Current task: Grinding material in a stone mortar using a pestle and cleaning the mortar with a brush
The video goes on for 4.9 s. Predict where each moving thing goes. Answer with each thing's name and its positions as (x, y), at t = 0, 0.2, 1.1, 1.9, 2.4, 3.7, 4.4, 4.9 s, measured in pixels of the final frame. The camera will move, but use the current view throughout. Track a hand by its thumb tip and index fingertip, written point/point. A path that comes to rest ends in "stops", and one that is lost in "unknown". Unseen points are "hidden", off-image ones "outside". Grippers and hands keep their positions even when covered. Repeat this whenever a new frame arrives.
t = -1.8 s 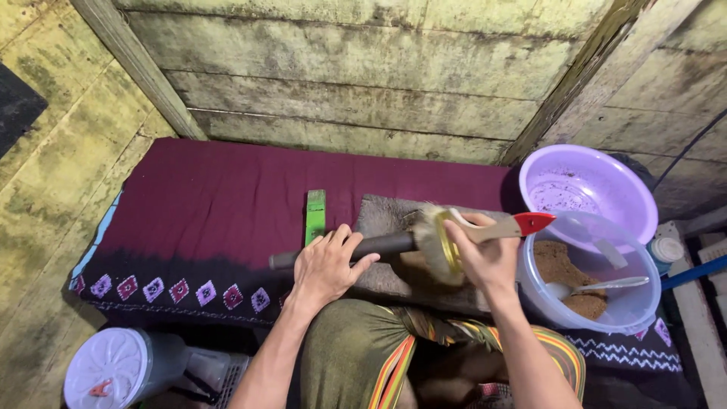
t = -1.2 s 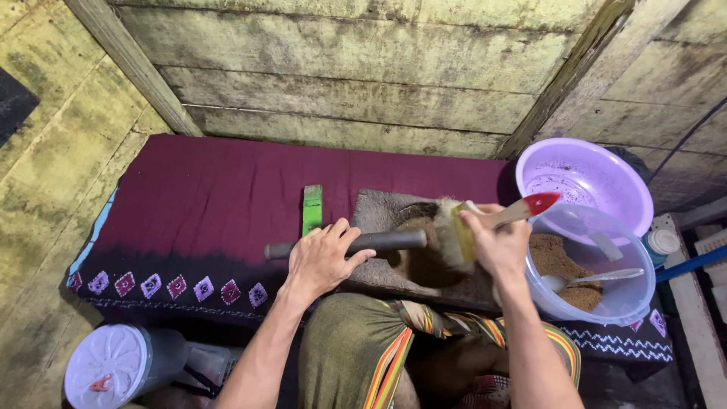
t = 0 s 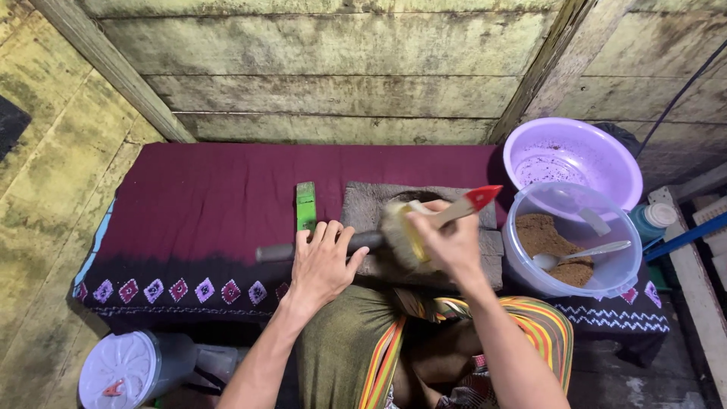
dark cylindrical pestle: (337, 245) (336, 246) (327, 248) (328, 252) (328, 253) stops
paintbrush with red-tipped handle: (434, 220) (479, 213) (447, 217) (467, 214) (478, 223) (446, 252) (444, 226) (452, 212)
right hand: (408, 216)/(413, 211) (451, 204)/(457, 203) (414, 208)/(420, 203) (439, 211)/(449, 207) (445, 215)/(450, 210) (425, 248)/(426, 234) (412, 222)/(414, 213) (420, 209)/(428, 200)

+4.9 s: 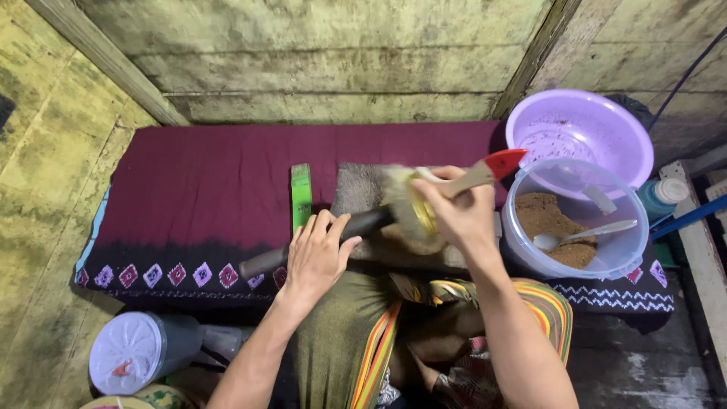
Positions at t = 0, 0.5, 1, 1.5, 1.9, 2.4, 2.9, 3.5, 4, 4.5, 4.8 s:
paintbrush with red-tipped handle: (448, 192) (464, 188) (446, 191) (414, 199) (442, 189) (457, 209) (458, 205) (456, 214) (437, 220) (458, 219) (461, 217)
right hand: (413, 189)/(422, 179) (426, 181)/(435, 176) (418, 184)/(424, 180) (384, 199)/(391, 191) (405, 187)/(411, 176) (419, 193)/(426, 182) (429, 196)/(432, 190) (430, 206)/(430, 201) (420, 222)/(419, 214) (428, 206)/(428, 199) (427, 202)/(428, 198)

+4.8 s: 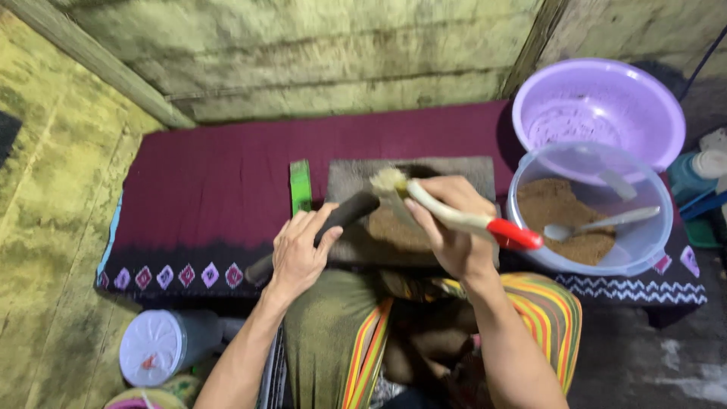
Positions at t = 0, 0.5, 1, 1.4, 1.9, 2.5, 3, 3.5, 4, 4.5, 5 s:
paintbrush with red-tipped handle: (445, 214) (449, 189) (428, 190) (436, 189) (439, 224) (437, 225) (436, 227) (423, 213) (436, 222) (414, 205) (464, 207)
right hand: (409, 199)/(409, 195) (411, 185)/(417, 177) (396, 194)/(397, 184) (409, 199)/(410, 185) (414, 215)/(413, 200) (416, 217)/(420, 208) (410, 217)/(413, 207) (412, 211)/(410, 198) (403, 212)/(405, 202) (407, 212)/(414, 200) (422, 198)/(426, 194)

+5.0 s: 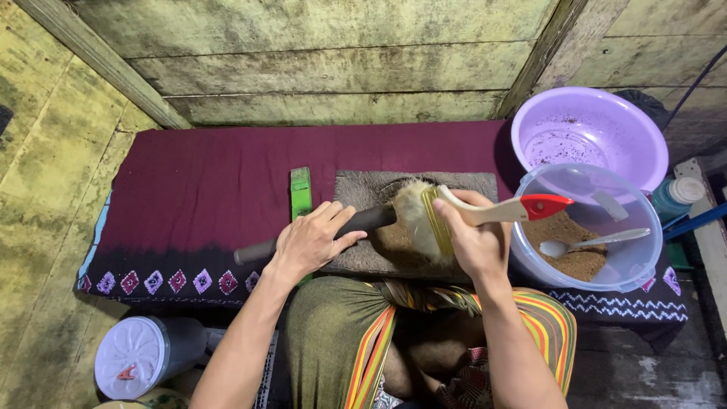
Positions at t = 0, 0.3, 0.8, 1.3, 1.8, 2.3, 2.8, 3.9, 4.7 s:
paintbrush with red-tipped handle: (475, 214) (480, 209) (439, 216) (482, 204) (441, 213) (450, 217) (459, 228) (437, 220) (498, 137)
left hand: (361, 233)/(351, 213) (362, 233)/(350, 213) (359, 231)/(349, 210) (361, 231)/(349, 209) (360, 228)/(349, 206) (359, 214)/(341, 219) (358, 210)/(350, 210) (353, 202)/(336, 217) (358, 203)/(339, 212)
right hand: (435, 204)/(438, 200) (437, 200)/(443, 199) (413, 221)/(416, 215) (440, 197)/(449, 192) (411, 211)/(414, 201) (431, 209)/(435, 201) (427, 207)/(433, 199) (416, 216)/(424, 210) (486, 145)/(492, 128)

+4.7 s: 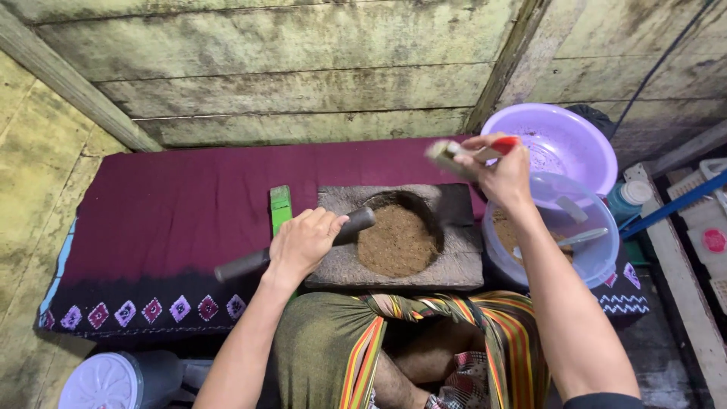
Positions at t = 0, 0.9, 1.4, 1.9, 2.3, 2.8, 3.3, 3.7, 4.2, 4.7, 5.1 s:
dark cylindrical pestle: (296, 244) (295, 247) (295, 246) (296, 247) (300, 248) (305, 246) (254, 261) (192, 317) (208, 309) (225, 282) (234, 278)
paintbrush with red-tipped handle: (470, 155) (468, 178) (477, 172) (450, 177) (418, 169) (405, 155) (279, 205) (222, 267) (237, 255) (230, 265) (230, 265)
left hand: (345, 220)/(326, 230) (348, 224)/(328, 226) (350, 225)/(329, 228) (359, 234)/(333, 229) (358, 242)/(336, 226) (355, 232)/(333, 222) (279, 235)/(256, 243) (207, 287)/(196, 306) (210, 271)/(219, 293) (225, 274)/(233, 276) (250, 272)/(249, 272)
right hand: (460, 162)/(465, 147) (473, 180)/(471, 170) (490, 159)/(495, 152) (462, 178)/(457, 167) (432, 167)/(431, 154) (429, 164)/(430, 151) (312, 223)/(306, 216) (222, 282)/(217, 276) (259, 299)/(269, 275) (238, 297)/(242, 293) (229, 313)/(245, 295)

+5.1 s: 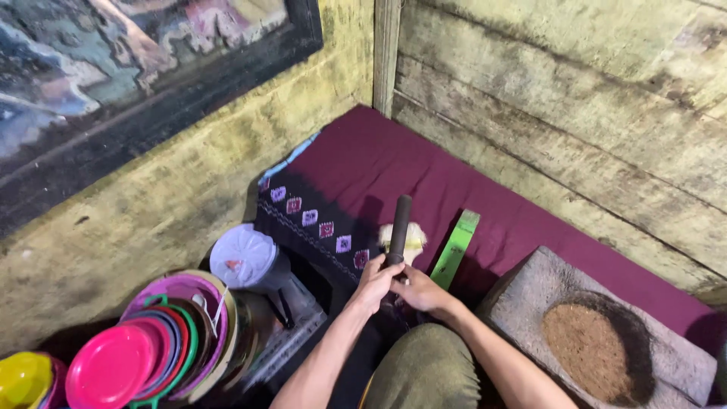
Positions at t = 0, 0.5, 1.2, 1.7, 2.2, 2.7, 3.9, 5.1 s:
dark cylindrical pestle: (394, 259) (363, 214) (376, 209) (376, 207) (374, 208) (376, 202) stops
rectangular stone mortar: (596, 348) (596, 348) (596, 348) (596, 348) (596, 348) (596, 348) (572, 334) (519, 301)
left hand: (404, 263)/(401, 261) (365, 228)/(358, 216) (374, 230)/(373, 210) (374, 220)/(373, 204) (372, 225)/(367, 202) (384, 218)/(375, 223) (527, 258)/(504, 233) (454, 307)/(439, 287)
right hand: (379, 284)/(391, 278) (401, 300)/(397, 287) (405, 285)/(402, 282) (402, 283)/(399, 282) (402, 286)/(401, 284) (393, 289)/(390, 283) outside (580, 276)/(609, 266)

